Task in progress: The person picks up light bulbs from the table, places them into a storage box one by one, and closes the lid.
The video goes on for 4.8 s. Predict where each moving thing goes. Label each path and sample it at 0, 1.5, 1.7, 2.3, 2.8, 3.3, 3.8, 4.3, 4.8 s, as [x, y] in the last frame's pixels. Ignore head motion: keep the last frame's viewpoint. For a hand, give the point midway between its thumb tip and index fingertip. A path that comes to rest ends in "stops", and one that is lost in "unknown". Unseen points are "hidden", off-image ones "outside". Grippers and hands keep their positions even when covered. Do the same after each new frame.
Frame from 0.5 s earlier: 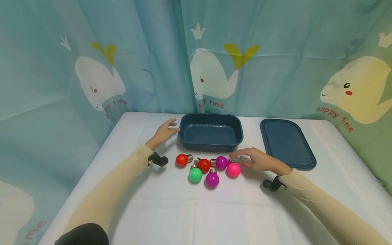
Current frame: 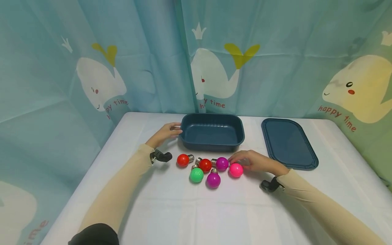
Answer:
pink light bulb: [236, 170] [240, 133] [230, 123] [204, 119] [195, 128] [191, 129] [191, 126] stops
right hand: [235, 167] [246, 133] [237, 122] [209, 118] [200, 126] [197, 130] [198, 122] [210, 124] [219, 149]

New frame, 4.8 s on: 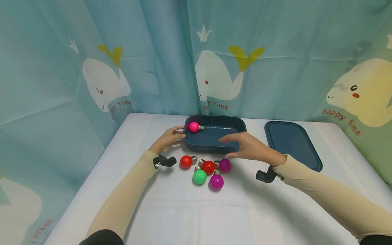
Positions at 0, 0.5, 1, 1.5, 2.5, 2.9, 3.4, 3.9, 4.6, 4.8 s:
purple light bulb: [225, 165] [225, 165] [225, 166] [231, 158] [221, 120] [218, 122] [216, 127] stops
right hand: [223, 150] [224, 164] [223, 168] [230, 160] [220, 121] [217, 124] [216, 128] [216, 128] [218, 133] [218, 149]

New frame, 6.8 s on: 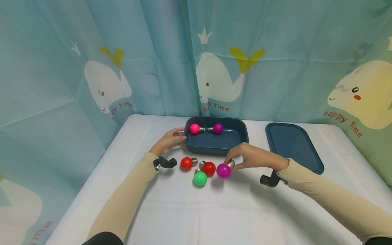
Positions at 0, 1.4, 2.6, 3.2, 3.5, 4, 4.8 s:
purple light bulb: [224, 170] [200, 134] [193, 140] stops
right hand: [228, 168] [204, 132] [199, 137] [209, 137] [212, 153] [211, 167] [210, 169]

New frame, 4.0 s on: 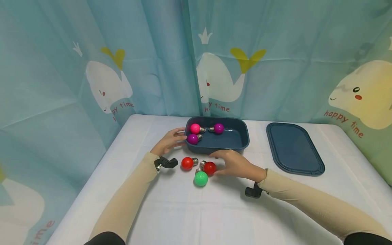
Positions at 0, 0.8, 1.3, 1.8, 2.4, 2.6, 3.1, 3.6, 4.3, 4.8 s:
red light bulb: [209, 168] [212, 166] [224, 143] [220, 131] [213, 134] [213, 134] [213, 137] [213, 139] [210, 145] [210, 145]
right hand: [212, 167] [210, 169] [223, 147] [218, 133] [213, 135] [212, 136] [212, 138] [213, 136] [206, 159] [201, 176]

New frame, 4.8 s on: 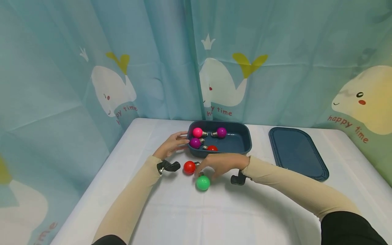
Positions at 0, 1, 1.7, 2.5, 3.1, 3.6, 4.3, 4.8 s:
green light bulb: [203, 183] [207, 184] [213, 178] [226, 139] [219, 138] [216, 140] stops
right hand: [203, 180] [208, 182] [216, 174] [231, 136] [223, 135] [221, 138] [219, 141] [219, 136]

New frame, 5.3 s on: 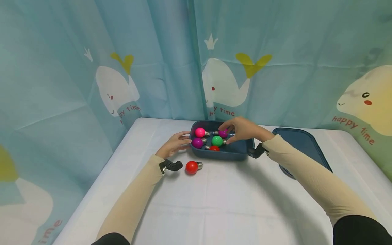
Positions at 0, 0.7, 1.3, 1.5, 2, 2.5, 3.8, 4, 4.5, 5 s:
red light bulb: [192, 167] [192, 167] [192, 167] [192, 167] [197, 170] [216, 151] [233, 148] [233, 148] [242, 150] [242, 150]
left hand: [190, 137] [190, 137] [191, 137] [191, 137] [191, 137] [190, 136] [190, 137] [190, 137] [190, 135] [200, 123]
right hand: [222, 138] [204, 164] [198, 168] [198, 167] [204, 169] [225, 150] [237, 144] [237, 144] [236, 141] [248, 130]

